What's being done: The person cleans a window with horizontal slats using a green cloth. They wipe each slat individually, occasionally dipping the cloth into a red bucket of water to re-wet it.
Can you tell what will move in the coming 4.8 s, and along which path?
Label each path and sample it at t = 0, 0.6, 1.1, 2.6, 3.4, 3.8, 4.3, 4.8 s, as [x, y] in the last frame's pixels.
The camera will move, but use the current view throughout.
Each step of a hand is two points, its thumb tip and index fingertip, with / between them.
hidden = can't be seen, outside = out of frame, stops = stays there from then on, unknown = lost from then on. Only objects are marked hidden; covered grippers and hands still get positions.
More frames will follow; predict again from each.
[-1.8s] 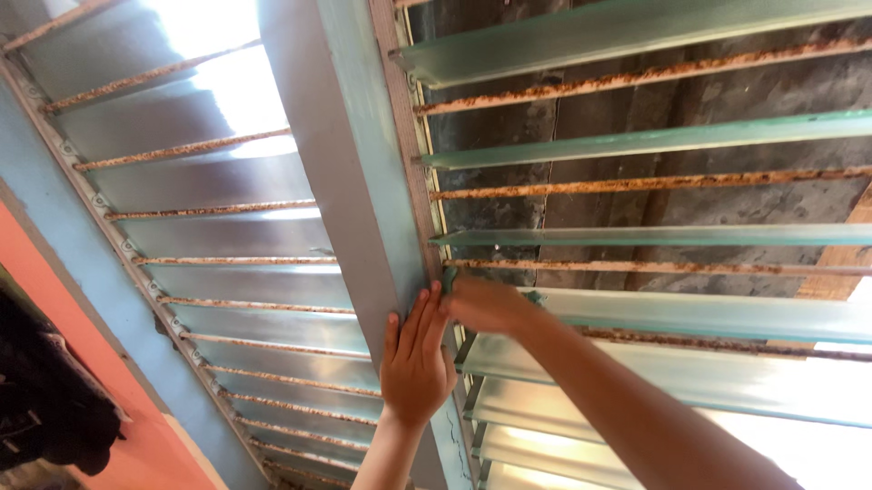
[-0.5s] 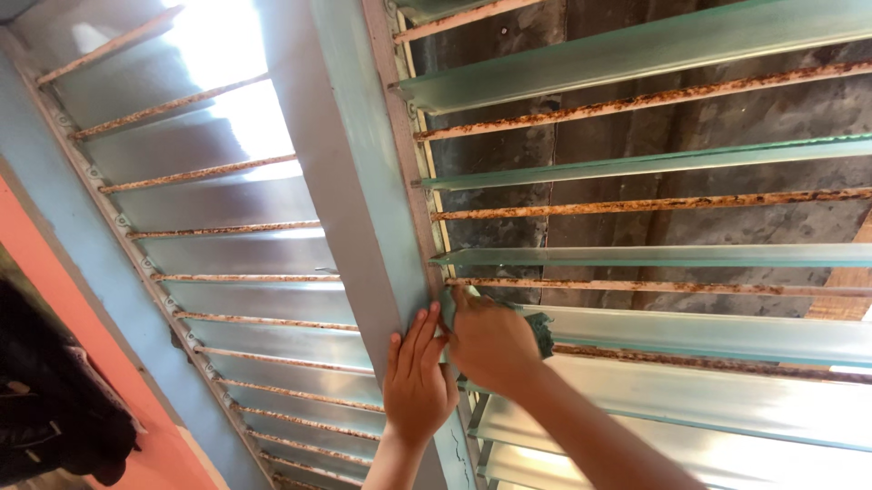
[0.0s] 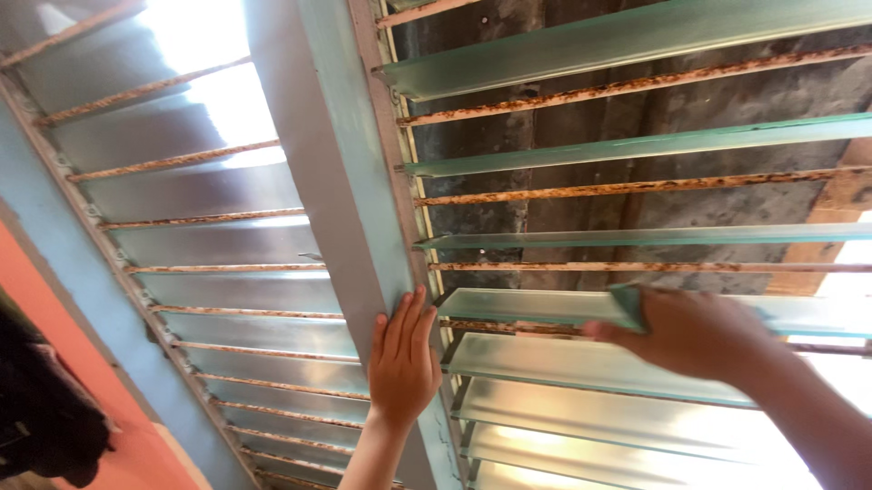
green cloth: [628, 306] [621, 305] hidden outside outside outside [677, 346] [453, 347]
left hand: [420, 338]/[426, 306] [545, 331]/[538, 299] [630, 320]/[625, 296] [696, 367]/[690, 310] [687, 368]/[690, 307] [676, 382]/[688, 320] [480, 342]/[486, 295] [423, 311]/[422, 277]
right hand: [576, 330]/[612, 307] [654, 338]/[610, 315] outside outside outside outside [751, 281]/[713, 292] [481, 290]/[453, 289]

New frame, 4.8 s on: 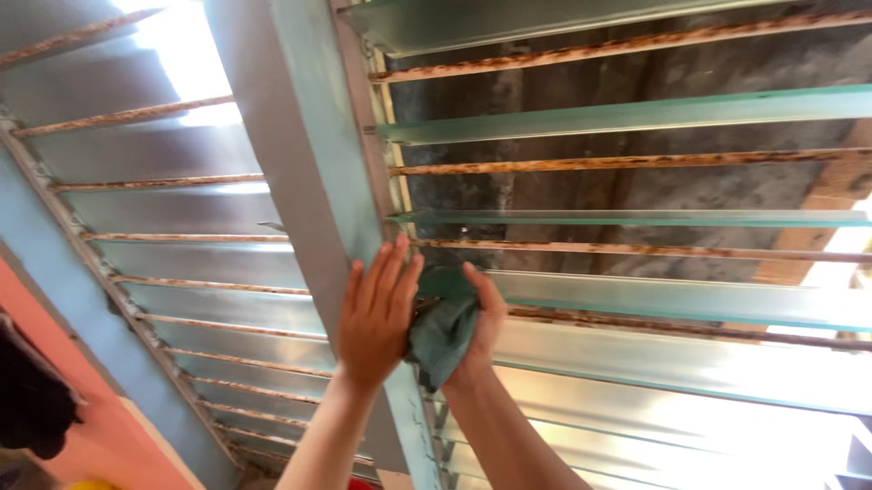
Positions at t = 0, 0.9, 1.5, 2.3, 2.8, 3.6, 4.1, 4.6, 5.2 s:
green cloth: [441, 327] [803, 393] [645, 413] [513, 347] [654, 370] [506, 408] [462, 403] stops
left hand: [412, 288]/[411, 252] [410, 282]/[412, 255] [409, 286]/[411, 269] [405, 286]/[409, 279] [419, 302]/[418, 288] [402, 360]/[408, 328] [399, 357]/[410, 326] [399, 360]/[409, 328] [403, 363]/[412, 333]
right hand: [473, 268]/[444, 266] [847, 342]/[824, 358] [677, 338]/[642, 335] [446, 331]/[458, 284] [670, 359]/[632, 294] [446, 397]/[466, 315] [430, 371]/[425, 315] [427, 325]/[441, 321] [446, 360]/[448, 337]

